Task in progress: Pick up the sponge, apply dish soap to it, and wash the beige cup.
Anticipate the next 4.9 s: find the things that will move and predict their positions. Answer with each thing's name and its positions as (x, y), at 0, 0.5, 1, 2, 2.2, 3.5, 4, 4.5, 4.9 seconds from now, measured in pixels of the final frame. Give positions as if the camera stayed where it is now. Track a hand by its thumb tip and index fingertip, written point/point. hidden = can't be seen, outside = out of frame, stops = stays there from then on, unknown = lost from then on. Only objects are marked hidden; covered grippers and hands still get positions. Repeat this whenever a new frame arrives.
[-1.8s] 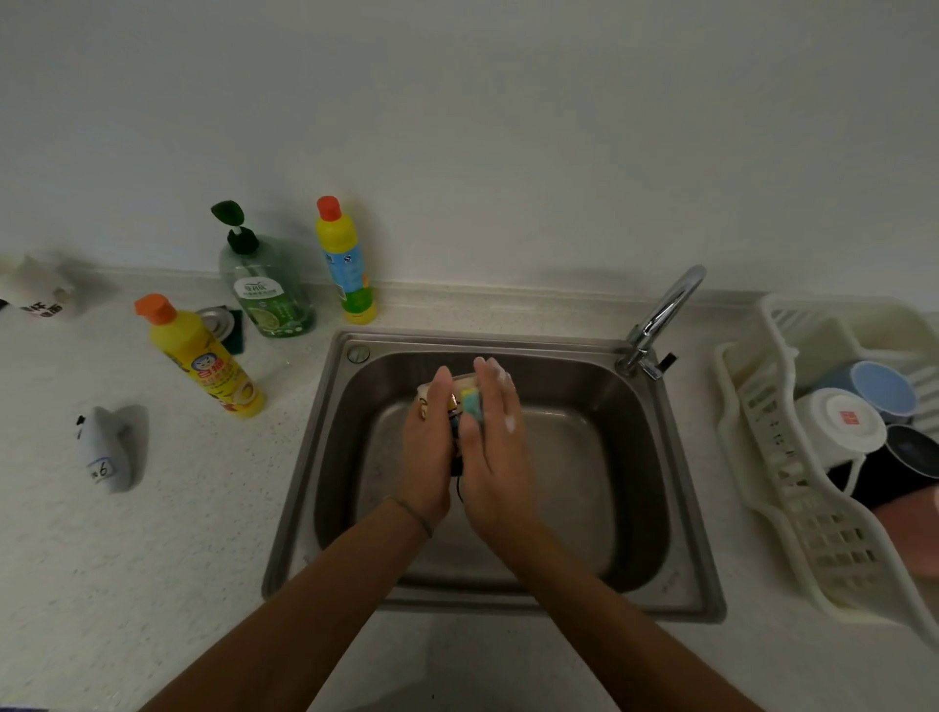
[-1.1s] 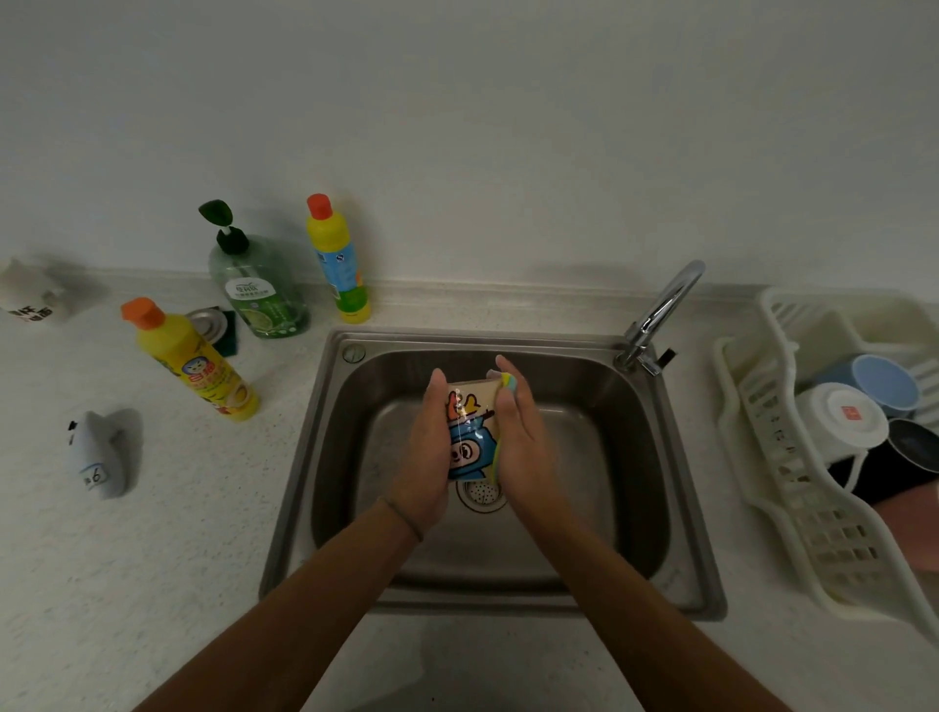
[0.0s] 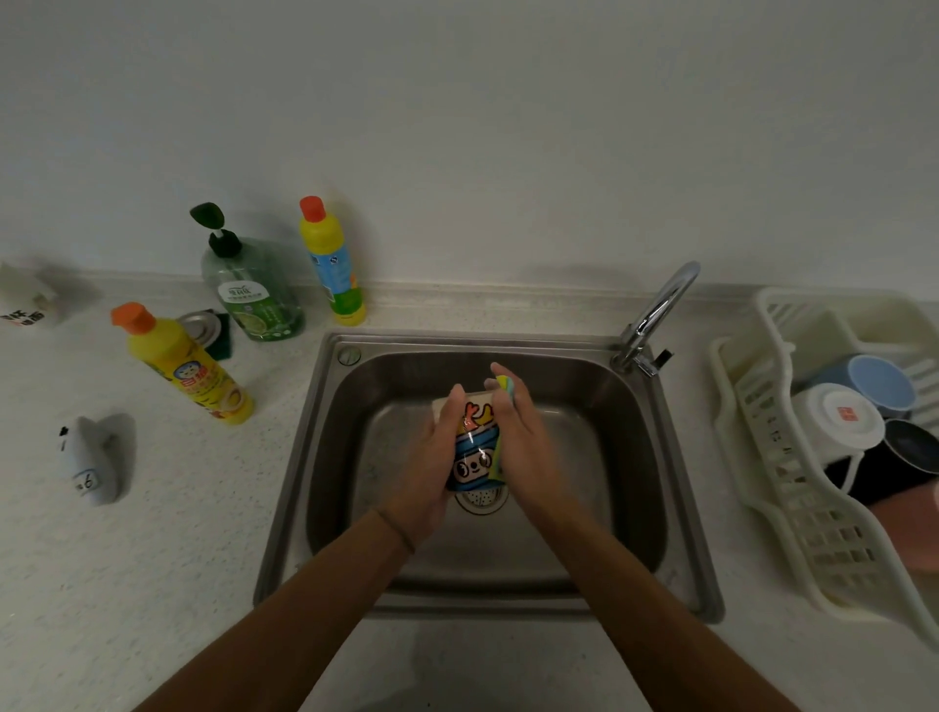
beige cartoon mug: (471, 442) (463, 441) (479, 446) (471, 443) (485, 446) (496, 434) (491, 436) (480, 427) (484, 424)
yellow and blue sponge: (502, 423) (484, 411) (507, 429) (486, 420) (515, 429) (530, 430) (531, 423) (518, 401) hidden
left hand: (460, 396)/(494, 408) (463, 387)/(489, 401) (456, 399)/(499, 416) (474, 385)/(489, 403) (460, 399)/(507, 421) (471, 396)/(483, 413) (455, 398)/(490, 414) (439, 397)/(469, 414) (460, 398)/(495, 412)
right hand: (501, 390)/(492, 362) (477, 404)/(472, 369) (502, 399)/(495, 369) (484, 418)/(478, 380) (513, 404)/(506, 380) (479, 417)/(529, 370) (503, 398)/(519, 363) (511, 383)/(510, 356) (500, 399)/(502, 363)

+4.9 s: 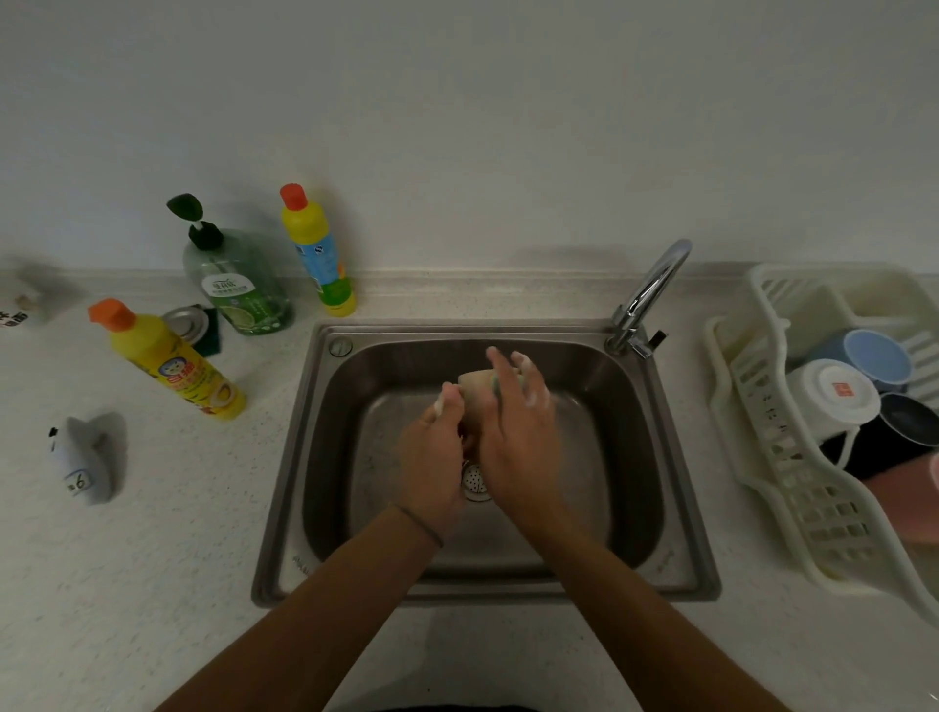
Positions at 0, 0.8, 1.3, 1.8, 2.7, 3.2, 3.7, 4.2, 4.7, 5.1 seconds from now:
beige cartoon mug: (475, 411) (487, 424) (476, 423) (486, 422) (447, 421) (440, 425) (438, 438) (421, 435) (409, 417) (402, 408)
yellow and blue sponge: hidden hidden hidden (514, 410) (467, 426) (460, 427) (474, 415) (466, 419) (461, 416) (447, 402)
left hand: (450, 386)/(487, 399) (467, 399)/(493, 423) (461, 399)/(490, 406) (450, 403)/(472, 412) (423, 379)/(468, 388) (420, 380)/(469, 390) (432, 404)/(456, 402) (435, 400)/(417, 391) (428, 391)/(407, 380) (404, 364)/(402, 367)
right hand: (490, 386)/(492, 348) (512, 371)/(504, 337) (487, 397)/(477, 364) (517, 370)/(506, 349) (468, 395)/(481, 351) (471, 391)/(459, 339) (475, 427)/(472, 382) (473, 429)/(461, 391) (469, 423)/(451, 383) (464, 419)/(451, 365)

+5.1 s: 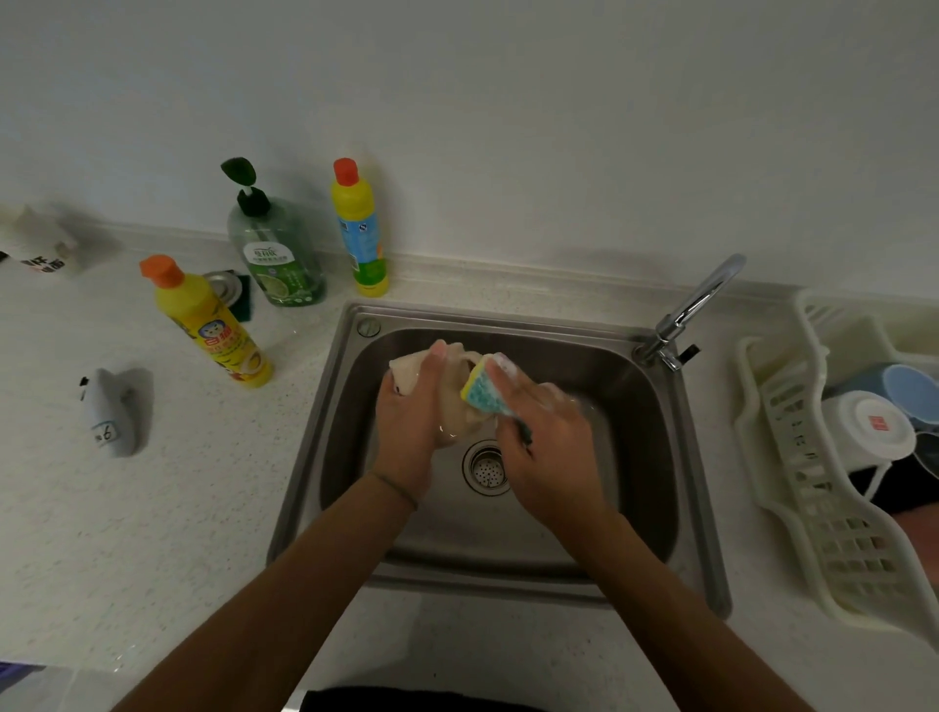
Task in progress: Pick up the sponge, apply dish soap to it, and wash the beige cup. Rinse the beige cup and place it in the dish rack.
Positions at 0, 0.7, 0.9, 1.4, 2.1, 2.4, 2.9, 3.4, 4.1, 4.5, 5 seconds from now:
beige cartoon mug: (437, 395) (441, 373) (456, 380) (465, 398) (404, 386) (276, 403) (122, 449) (128, 448) (362, 412) (518, 397) (588, 383)
yellow and blue sponge: (489, 393) (478, 380) (528, 390) (536, 404) (497, 385) (381, 389) (266, 420) (250, 429) stops
left hand: (446, 351)/(440, 355) (421, 321)/(469, 348) (444, 325)/(458, 347) (462, 347)/(464, 367) (402, 334)/(399, 347) (264, 355)/(265, 360) (102, 409)/(101, 412) (115, 404)/(117, 405) (382, 398)/(366, 378) (502, 373)/(505, 378) (574, 373)/(571, 378)
right hand: (505, 412)/(496, 357) (500, 396)/(491, 342) (526, 372)/(516, 362) (540, 368)/(521, 372) (488, 360)/(484, 364) (374, 363)/(391, 359) (256, 412)/(269, 416) (243, 408)/(264, 423) (394, 403)/(393, 444) (549, 403)/(534, 430) (662, 374)/(656, 366)

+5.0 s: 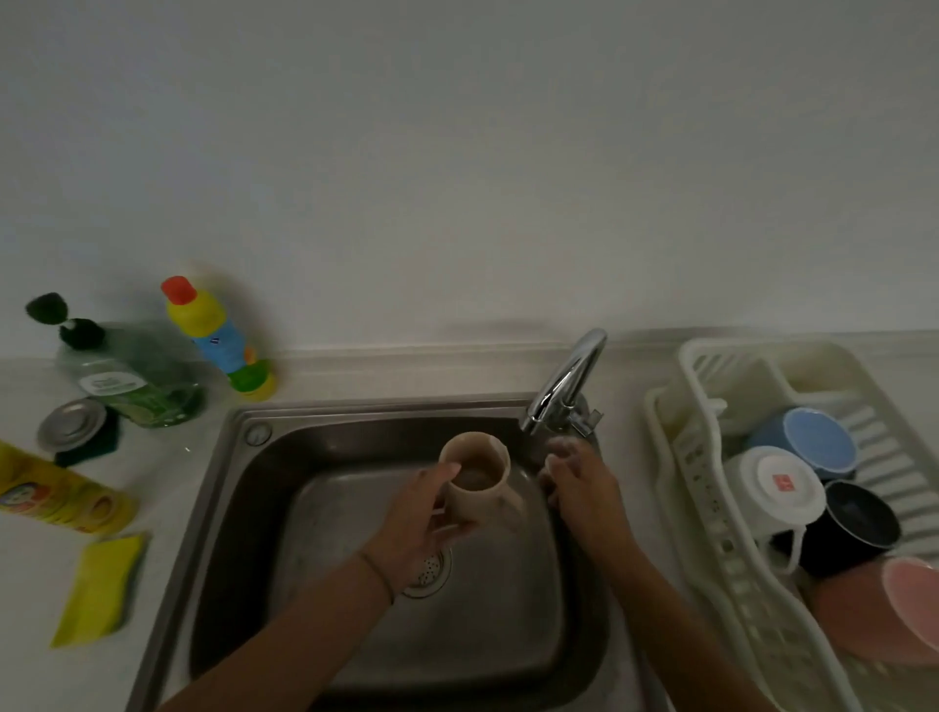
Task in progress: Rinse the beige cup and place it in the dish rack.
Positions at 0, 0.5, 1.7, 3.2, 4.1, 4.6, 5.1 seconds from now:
beige cartoon mug: (477, 477) (509, 453) (515, 458) (501, 471) (495, 491) (478, 546) (460, 567)
left hand: (457, 470)/(462, 471) (492, 449)/(490, 452) (495, 455)/(495, 453) (489, 462)/(487, 464) (478, 470)/(485, 482) (454, 497)/(461, 531) (443, 529)/(442, 566)
right hand: (553, 457)/(548, 446) (576, 438)/(575, 413) (584, 460)/(580, 422) (526, 503)/(522, 521) (531, 496)/(531, 487) (509, 533)/(500, 530) (496, 574)/(480, 578)

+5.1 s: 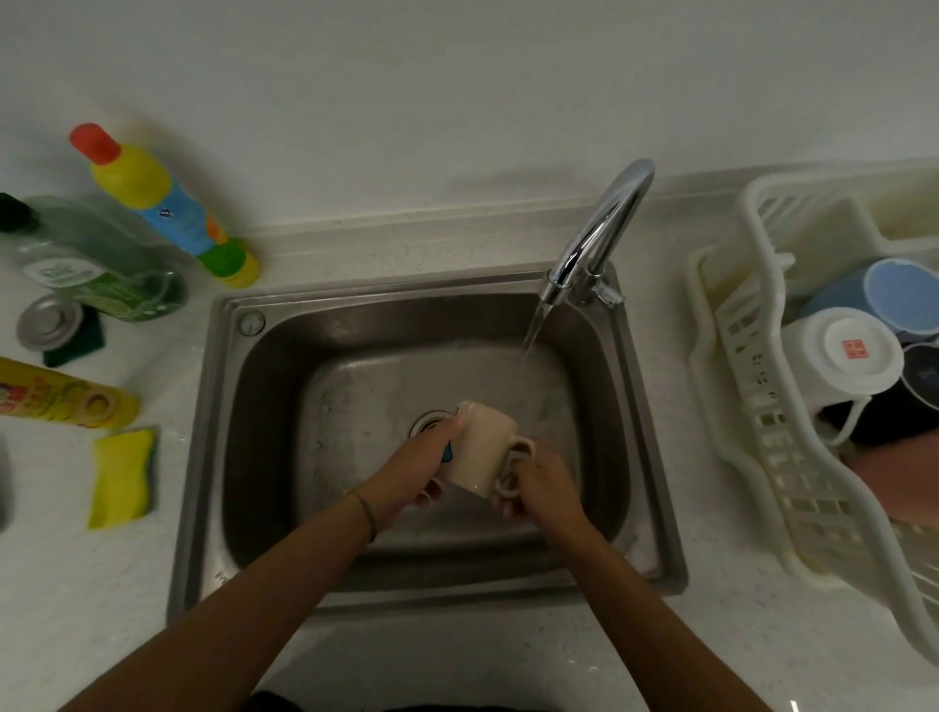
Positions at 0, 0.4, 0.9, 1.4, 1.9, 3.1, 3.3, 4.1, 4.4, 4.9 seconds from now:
beige cartoon mug: (477, 448) (474, 434) (496, 423) (520, 398) (547, 387) (559, 315) (555, 307) (517, 299) (501, 304) (486, 348)
left hand: (456, 412)/(458, 447) (452, 409)/(450, 427) (470, 377)/(487, 406) (497, 365)/(512, 380) (513, 347)/(545, 372) (547, 287)/(559, 299) (536, 280)/(550, 280) (513, 295)/(505, 252) (501, 296)/(490, 255) (491, 322)/(488, 318)
right hand: (514, 453)/(498, 458) (503, 454)/(485, 456) (531, 407)/(516, 412) (555, 396)/(556, 391) (577, 396)/(582, 428) (583, 361)/(582, 381) (580, 350)/(576, 369) (537, 344)/(535, 352) (516, 351)/(510, 358) (494, 388)/(476, 408)

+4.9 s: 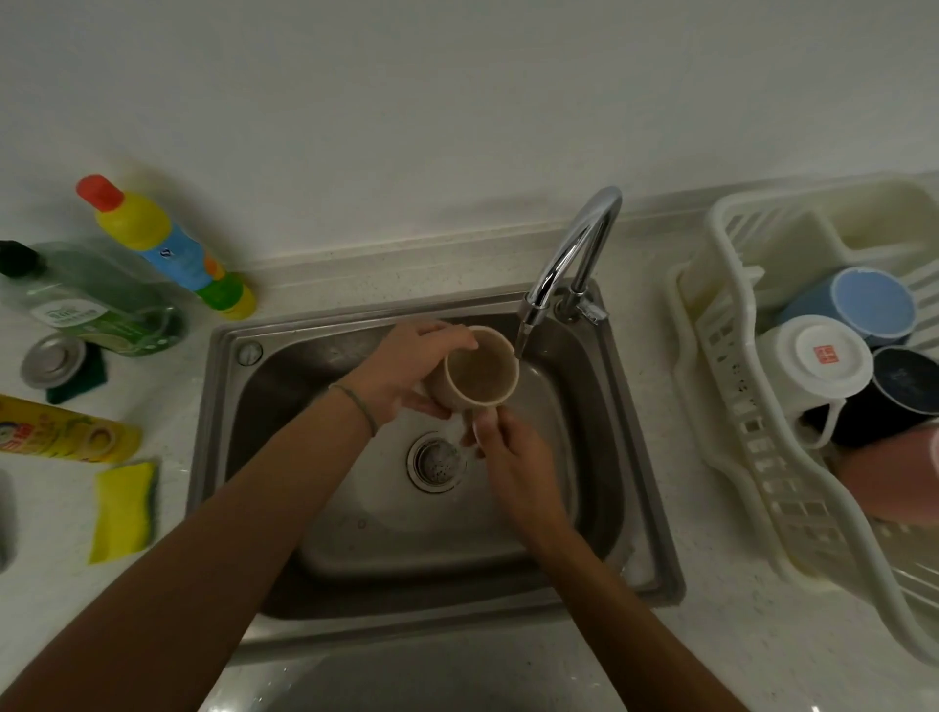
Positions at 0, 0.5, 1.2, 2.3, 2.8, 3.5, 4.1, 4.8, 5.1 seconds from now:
beige cartoon mug: (474, 368) (481, 450) (454, 445) (559, 366) (547, 384) (536, 383) (525, 379) (531, 367) (531, 357)
left hand: (477, 343)/(475, 339) (468, 397)/(483, 444) (466, 455)/(437, 438) (573, 359)/(554, 315) (566, 347)/(552, 344) (561, 399)/(547, 351) (542, 333)/(534, 350) (528, 331)/(521, 332) (542, 344)/(525, 329)
right hand: (483, 407)/(467, 426) (507, 429)/(493, 462) (513, 451)/(496, 466) (576, 391)/(550, 412) (574, 405)/(556, 433) (569, 405)/(554, 437) (573, 396)/(566, 413) (542, 347)/(567, 313) (559, 331)/(553, 321)

